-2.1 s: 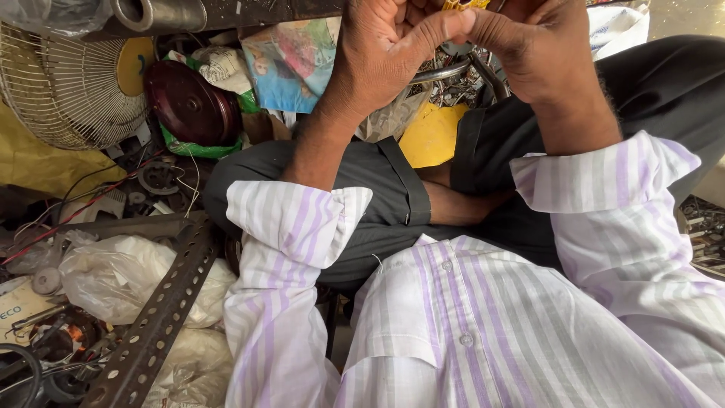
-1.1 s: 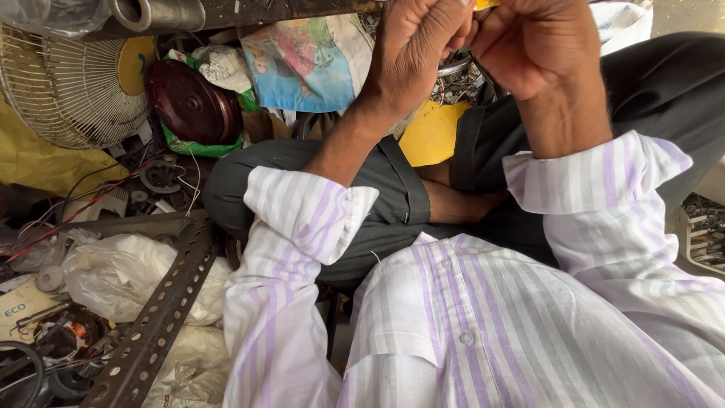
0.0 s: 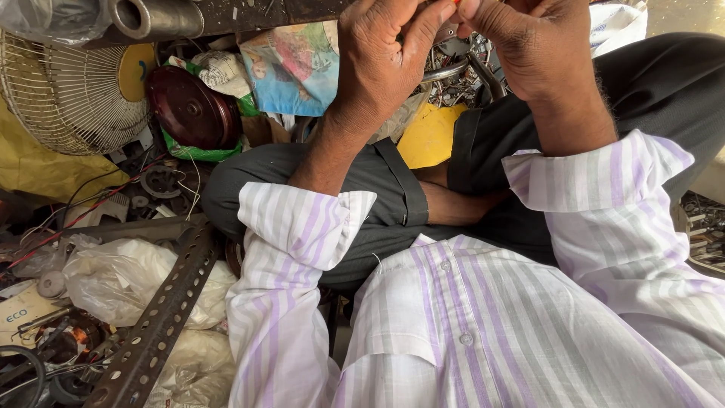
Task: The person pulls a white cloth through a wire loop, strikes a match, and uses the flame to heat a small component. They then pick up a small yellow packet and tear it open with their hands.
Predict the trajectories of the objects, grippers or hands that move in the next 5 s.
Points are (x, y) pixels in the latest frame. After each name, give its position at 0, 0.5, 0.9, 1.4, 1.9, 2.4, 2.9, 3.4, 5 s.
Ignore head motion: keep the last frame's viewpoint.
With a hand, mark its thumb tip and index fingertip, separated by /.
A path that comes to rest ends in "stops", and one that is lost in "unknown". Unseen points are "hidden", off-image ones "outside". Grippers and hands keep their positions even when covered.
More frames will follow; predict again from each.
small yellow packet: (457, 2) (448, 5) (452, 5) (441, 2) (448, 8) (447, 12) (456, 9) (453, 12) (456, 18)
left hand: (449, 2)/(441, 2) (435, 4)/outside (426, 10)/outside outside/(414, 14) (429, 2)/(425, 1) (431, 4)/(445, 22) (445, 16)/outside (433, 15)/outside (450, 37)/(464, 42)
right hand: (473, 5)/(466, 1) (457, 1)/(458, 8) (464, 7)/(458, 3) (452, 3)/(452, 7) (450, 12)/(449, 4) (464, 16)/(460, 12) (474, 12)/(468, 14) (455, 28)/(459, 4) (478, 8)/(469, 13)

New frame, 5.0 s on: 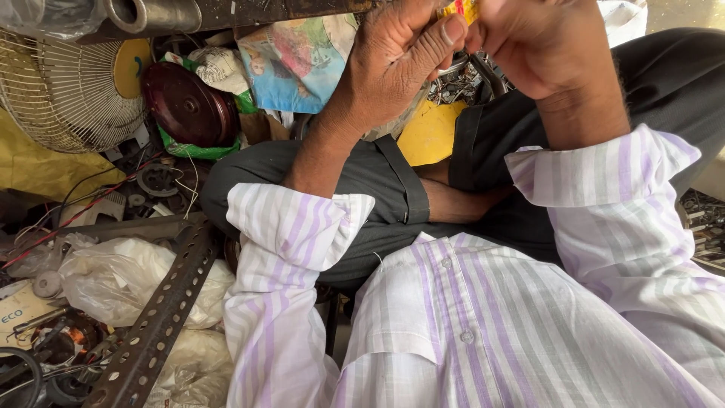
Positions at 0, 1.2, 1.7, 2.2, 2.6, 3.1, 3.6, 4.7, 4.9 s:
small yellow packet: (460, 10) (476, 15) (499, 16) (476, 8) outside outside (462, 1) outside (499, 11)
left hand: (454, 30)/(468, 36) (457, 4)/(475, 16) (490, 19)/(464, 51) (461, 18)/(468, 36) (457, 21)/(452, 46) (455, 27)/(455, 28) (456, 22)/(447, 27) (459, 26)/(456, 16) (458, 27)/(455, 10)
right hand: (482, 0)/(474, 5) outside/(499, 1) unknown

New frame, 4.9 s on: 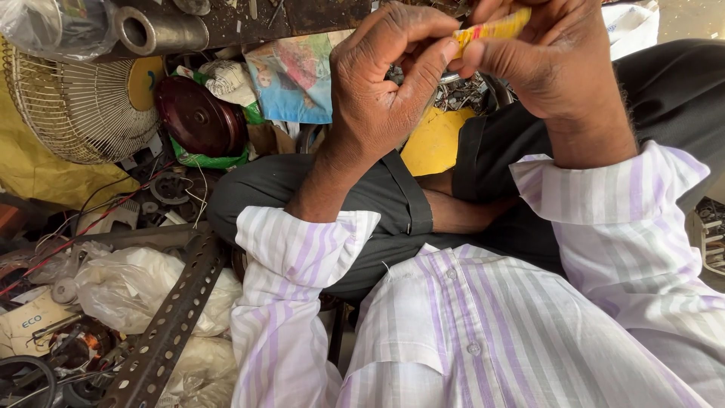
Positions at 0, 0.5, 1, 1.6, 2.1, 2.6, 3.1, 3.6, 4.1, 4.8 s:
small yellow packet: (493, 28) (478, 26) (458, 32) (469, 39) (452, 31) (465, 36) (452, 42) (454, 34) (453, 29) (452, 37)
left hand: (453, 44)/(449, 28) (442, 41)/(440, 3) (438, 32)/outside (449, 44)/outside (433, 31)/(428, 17) (435, 30)/(423, 11) (424, 28)/(424, 2) (425, 30)/(411, 10) (427, 35)/(419, 30) (427, 31)/(419, 26)
right hand: (474, 47)/(482, 25) (465, 40)/(470, 6) (442, 49)/(458, 18) (448, 47)/(456, 23) (442, 43)/(455, 18) (445, 47)/(460, 17) (433, 52)/(439, 35) (445, 47)/(451, 25) (469, 33)/(464, 29) (465, 31)/(460, 24)

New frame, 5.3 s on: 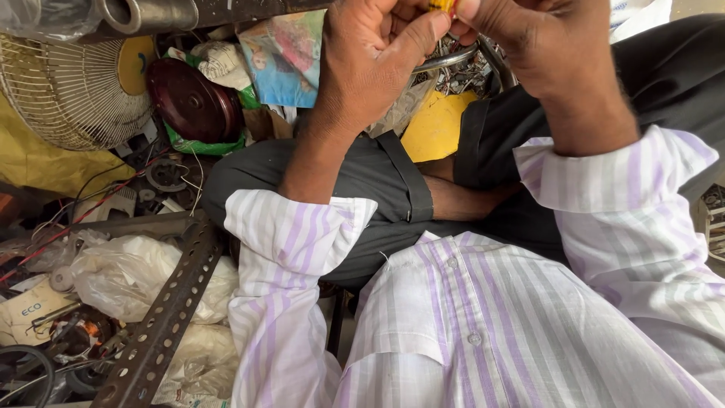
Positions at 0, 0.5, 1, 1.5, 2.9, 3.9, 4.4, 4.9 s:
small yellow packet: (442, 5) (443, 10) (444, 1) (444, 5) (461, 9) (471, 12) (457, 15) (461, 16)
left hand: (445, 20)/(443, 5) (422, 3)/(426, 10) (444, 10)/outside (442, 20)/outside (432, 15)/(448, 7) (455, 35)/outside (459, 46)/outside (446, 41)/(429, 9)
right hand: (467, 5)/(462, 3) (473, 3)/(470, 3) (481, 6)/(474, 5) (476, 19)/(469, 8) outside/(505, 4) (493, 38)/(486, 1) (463, 50)/(473, 24) (470, 57)/(476, 27)

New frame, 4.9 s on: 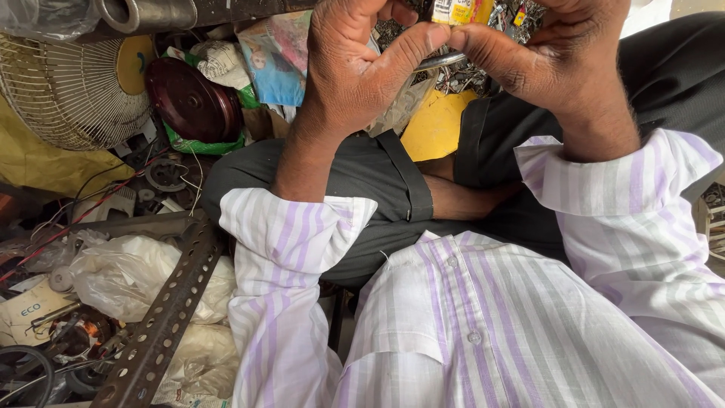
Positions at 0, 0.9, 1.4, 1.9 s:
left hand: (446, 35)/(429, 3) (441, 19)/(437, 4) (446, 12)/(438, 5) (436, 0)/(433, 20)
right hand: (470, 52)/(477, 22) (477, 10)/(482, 17) (475, 18)/(470, 19) (469, 10)/(470, 5)

